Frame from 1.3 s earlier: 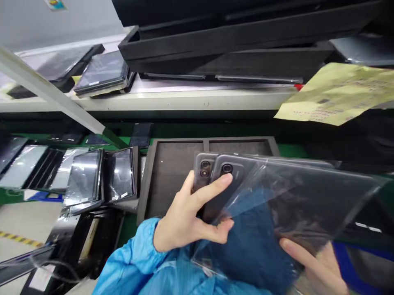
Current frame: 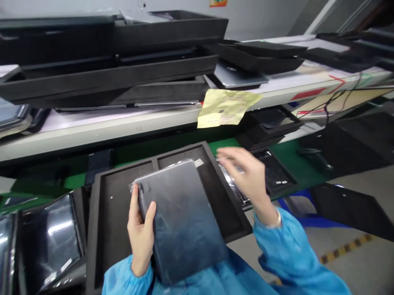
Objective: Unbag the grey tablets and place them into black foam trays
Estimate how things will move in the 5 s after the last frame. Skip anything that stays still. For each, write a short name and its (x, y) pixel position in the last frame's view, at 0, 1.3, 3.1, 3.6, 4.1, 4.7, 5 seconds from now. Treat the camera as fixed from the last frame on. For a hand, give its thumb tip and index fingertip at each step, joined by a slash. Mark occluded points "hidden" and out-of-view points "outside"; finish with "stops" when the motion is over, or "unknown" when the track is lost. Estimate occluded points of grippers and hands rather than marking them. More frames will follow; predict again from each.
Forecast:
grey tablet in plastic bag: (182, 221) (190, 213) (206, 192) (250, 188) (246, 221) (229, 217) (211, 236)
grey tablet in plastic bag: hidden hidden hidden outside (100, 6) stops
left hand: (152, 200)/(133, 185) (160, 191)/(147, 178) (171, 224)/(172, 208) outside (46, 28)/outside (181, 192)/(180, 182) (138, 225)/(151, 227)
right hand: (220, 159)/(216, 153) (223, 118)/(223, 120) unknown

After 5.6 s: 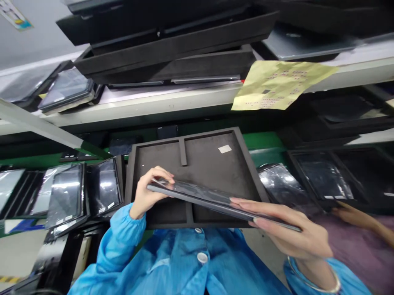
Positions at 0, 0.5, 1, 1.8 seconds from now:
grey tablet in plastic bag: (219, 202) (225, 213) (231, 208) (267, 226)
left hand: (175, 187)/(170, 181) (180, 190)/(183, 189) (191, 202)/(204, 204) (193, 176)/(194, 176)
right hand: (251, 217)/(246, 208) (249, 228)/(244, 215) (236, 221)/(247, 197) unknown

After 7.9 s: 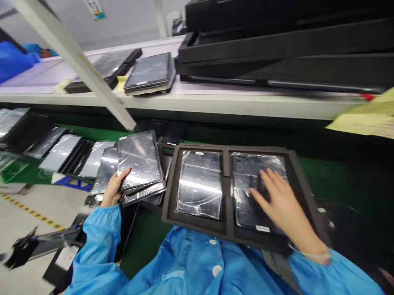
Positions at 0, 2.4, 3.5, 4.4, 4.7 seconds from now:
stack of bagged tablets: (140, 161) (153, 156) stops
grey tablet in plastic bag: (199, 184) (287, 189) (342, 182) (297, 212) (322, 218)
grey tablet in plastic bag: (260, 193) (369, 235) (352, 219) (290, 229) (313, 240)
left hand: (132, 168)/(131, 168) (294, 204)/(293, 177) (304, 219)/(281, 180) (266, 193)/(261, 188) (291, 193)/(296, 190)
right hand: (255, 191)/(263, 171) (371, 240)/(364, 235) (353, 223)/(371, 233) (363, 230)/(345, 214) outside

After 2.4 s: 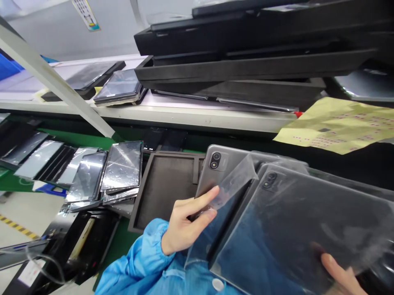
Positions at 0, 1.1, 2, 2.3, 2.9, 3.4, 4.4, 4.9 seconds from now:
grey tablet in plastic bag: (225, 197) (275, 189) (241, 218) (252, 223) (226, 213) (223, 212) (254, 226) (275, 242)
grey tablet in plastic bag: (308, 238) (284, 223) (236, 234) (246, 244) (226, 230) (221, 223) (250, 240) (275, 269)
left hand: (217, 211)/(219, 187) (230, 224)/(224, 188) (207, 200)/(214, 195) (220, 201)/(230, 198) (216, 206)/(235, 210) (190, 193)/(190, 184) (227, 213)/(244, 211) (209, 192)/(211, 190)
right hand: (299, 242)/(298, 238) (272, 227)/(288, 235) (273, 233)/(267, 219) (296, 258)/(317, 239) (269, 248)/(266, 246) (274, 247)/(263, 240) (270, 246)/(275, 231) (350, 285)/(353, 273)

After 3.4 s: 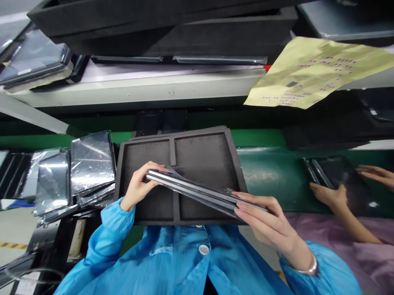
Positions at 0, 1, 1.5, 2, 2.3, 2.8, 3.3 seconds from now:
grey tablet in plastic bag: (200, 188) (227, 206) (246, 212) (246, 212) (250, 217) (211, 204) (201, 194)
grey tablet in plastic bag: (200, 199) (226, 222) (248, 237) (246, 226) (249, 237) (266, 221) (267, 207)
left hand: (162, 180)/(162, 171) (192, 198)/(207, 194) (182, 175)/(186, 172) (173, 189)/(182, 185) (165, 174)/(171, 162) (188, 185)/(177, 156) (184, 197)/(161, 157)
right hand: (244, 210)/(233, 210) (235, 218)/(236, 207) (300, 239)/(303, 232) (262, 206)/(256, 196) unknown

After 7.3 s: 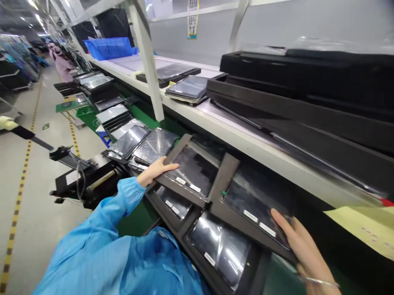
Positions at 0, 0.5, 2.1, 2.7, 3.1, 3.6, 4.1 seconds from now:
black foam tray with two tablets: (225, 187) (130, 137) (140, 141) stops
grey tablet in plastic bag: (172, 202) (172, 202) (166, 163) (186, 200) (200, 212) stops
grey tablet in plastic bag: (219, 248) (219, 248) (230, 230) (261, 274) outside (244, 290) (236, 291)
left hand: (181, 163)/(176, 161) (112, 135)/(111, 137) (174, 156)/(182, 146) (174, 182)/(182, 176) (195, 191)/(193, 162) (201, 222)/(206, 183) (196, 249)/(203, 188)

